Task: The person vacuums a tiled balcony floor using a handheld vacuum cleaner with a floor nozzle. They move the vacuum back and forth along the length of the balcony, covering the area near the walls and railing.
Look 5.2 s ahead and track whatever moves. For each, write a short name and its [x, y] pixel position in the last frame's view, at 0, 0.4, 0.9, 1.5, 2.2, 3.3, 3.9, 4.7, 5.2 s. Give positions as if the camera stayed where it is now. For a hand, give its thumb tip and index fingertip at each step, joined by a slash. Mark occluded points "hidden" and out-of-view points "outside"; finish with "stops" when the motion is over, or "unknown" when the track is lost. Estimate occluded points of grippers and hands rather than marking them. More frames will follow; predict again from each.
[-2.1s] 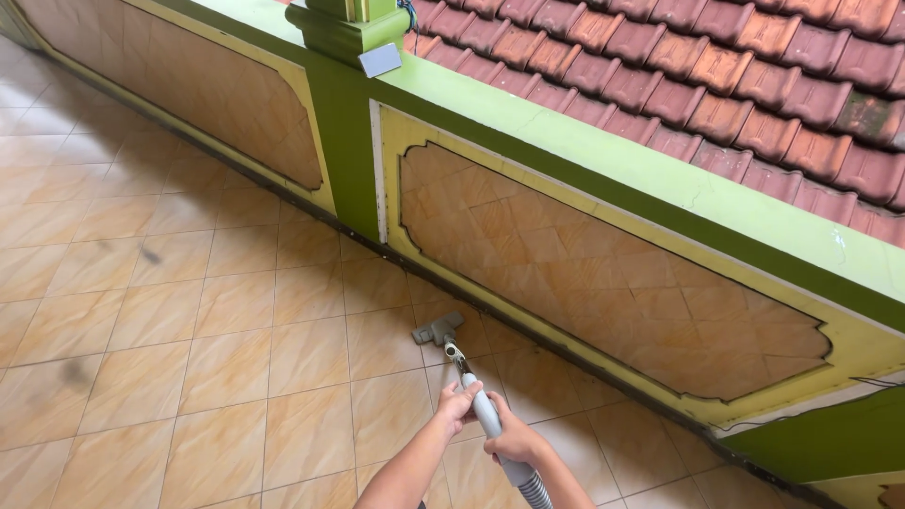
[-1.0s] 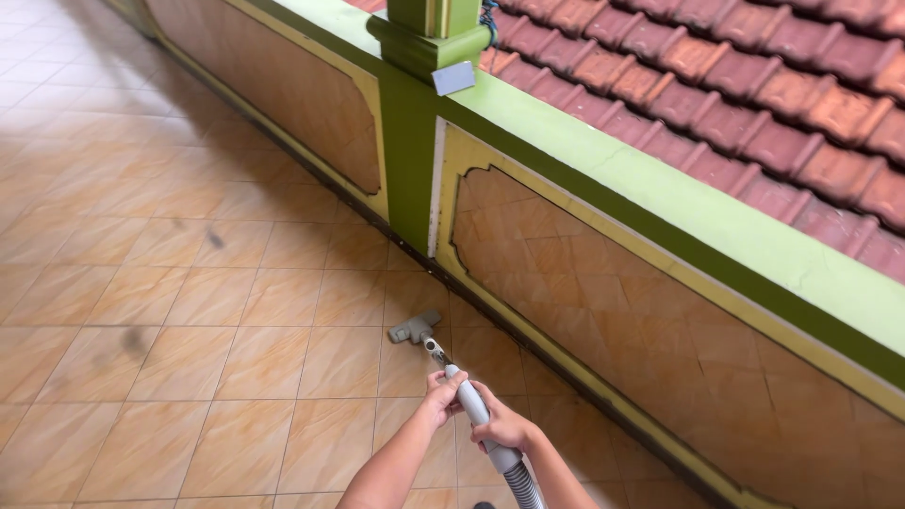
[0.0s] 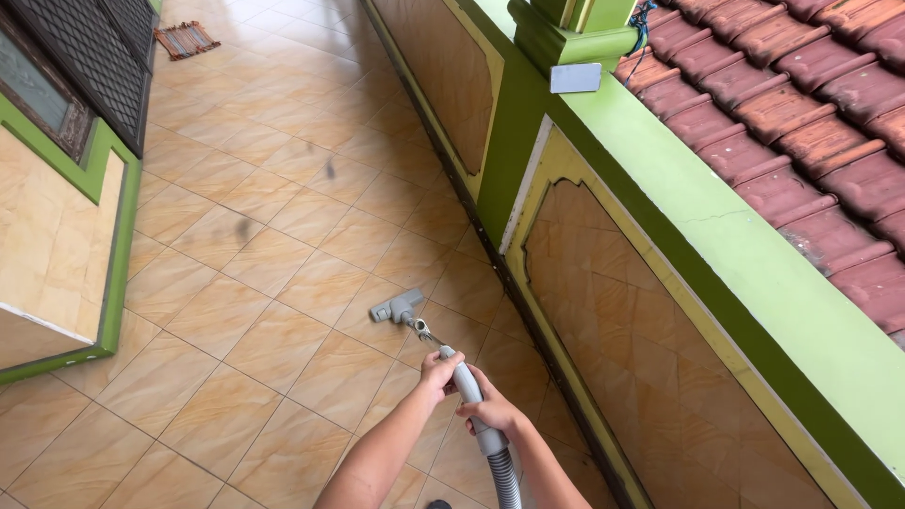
grey vacuum wand with floor nozzle and hose: [448, 353] [469, 353] [455, 349] [444, 360] [510, 440] outside outside outside outside
left hand: [463, 353]/[443, 350] [487, 355]/[466, 352] [472, 353]/[459, 346] [466, 369]/[458, 368] [529, 458]/[521, 454] outside outside outside outside
right hand: [460, 413]/[463, 364] [476, 412]/[488, 369] [453, 409]/[468, 365] [428, 420]/[455, 382] [472, 496]/[509, 474] outside outside outside outside

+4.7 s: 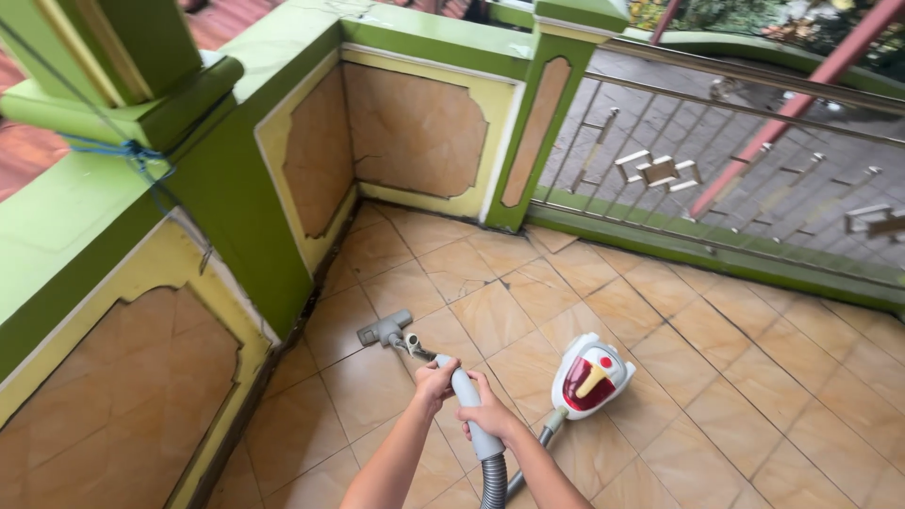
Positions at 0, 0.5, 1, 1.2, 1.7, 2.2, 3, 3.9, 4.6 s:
grey vacuum wand with floor nozzle and hose: [444, 362] [555, 383] [607, 357] [600, 340] [601, 325] [589, 302] [549, 249] [496, 252] [422, 306]
left hand: [460, 360]/[453, 363] [565, 383]/[560, 384] [618, 363]/[610, 363] [612, 347]/[603, 349] [612, 329]/[599, 336] [601, 305]/[589, 311] [557, 255]/[545, 260] [505, 254]/[492, 260] [425, 301]/[424, 310]
right hand: [457, 414]/[463, 377] [556, 439]/[568, 396] [610, 411]/[624, 372] [607, 393]/[617, 356] [607, 372]/[618, 338] [598, 340]/[605, 309] [553, 280]/[558, 254] [533, 280]/[511, 251] [470, 324]/[433, 301]

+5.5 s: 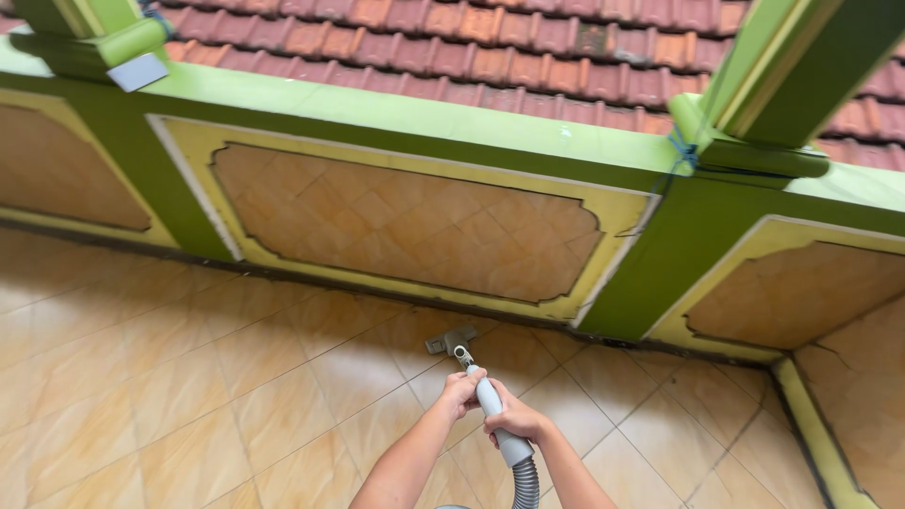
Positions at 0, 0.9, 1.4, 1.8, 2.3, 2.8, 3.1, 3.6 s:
grey vacuum wand with floor nozzle and hose: [474, 370] [343, 409] [302, 409] [269, 434] [255, 469] outside outside outside
left hand: [487, 369]/[483, 375] [358, 396]/[358, 400] [313, 383]/[315, 393] [277, 410]/[283, 416] [264, 450]/[270, 456] outside outside outside
right hand: [486, 428]/[479, 383] [373, 467]/[351, 419] [346, 433]/[311, 406] [317, 453]/[278, 432] [317, 491]/[267, 473] outside outside outside

